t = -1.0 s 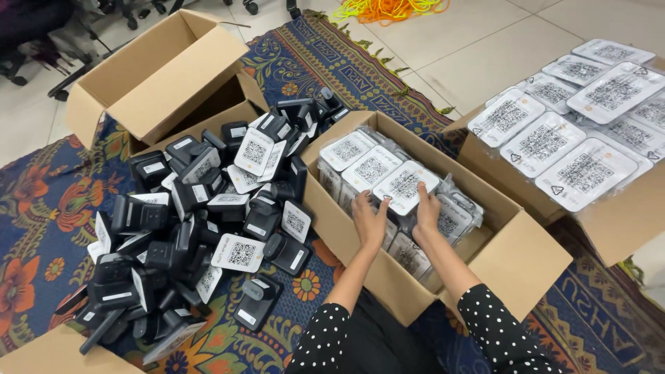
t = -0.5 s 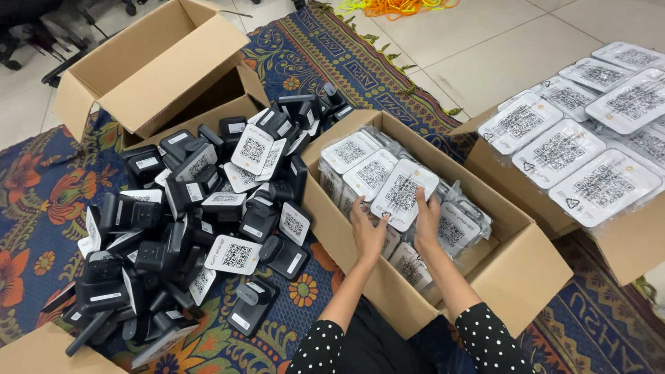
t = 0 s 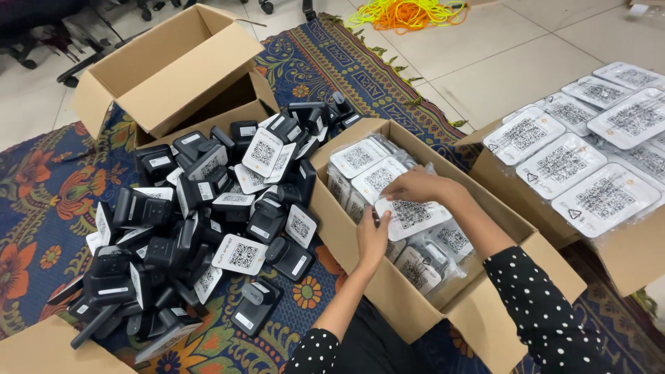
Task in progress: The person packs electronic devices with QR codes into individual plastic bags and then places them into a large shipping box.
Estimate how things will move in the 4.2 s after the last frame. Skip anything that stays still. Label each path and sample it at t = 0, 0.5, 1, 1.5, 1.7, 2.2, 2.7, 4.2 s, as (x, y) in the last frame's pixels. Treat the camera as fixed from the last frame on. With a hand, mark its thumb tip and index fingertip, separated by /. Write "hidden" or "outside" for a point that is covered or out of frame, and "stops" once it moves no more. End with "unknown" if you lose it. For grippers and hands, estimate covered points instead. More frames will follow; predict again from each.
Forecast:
bagged white QR code device: (412, 213) (415, 205) (417, 199) (416, 198) (420, 195) (417, 200) (383, 249) hidden
black QR code device: hidden hidden hidden hidden hidden hidden (154, 337) (223, 358)
left hand: (388, 212)/(378, 207) (387, 210)/(379, 213) (388, 209)/(379, 210) (390, 207)/(362, 193) (391, 204)/(365, 191) (373, 197)/(355, 181) (158, 336)/(141, 331) outside
right hand: (388, 198)/(382, 193) (386, 197)/(388, 188) (384, 196)/(384, 191) (385, 193)/(386, 182) (387, 193)/(383, 185) (374, 192)/(372, 184) (180, 352)/(174, 341) outside

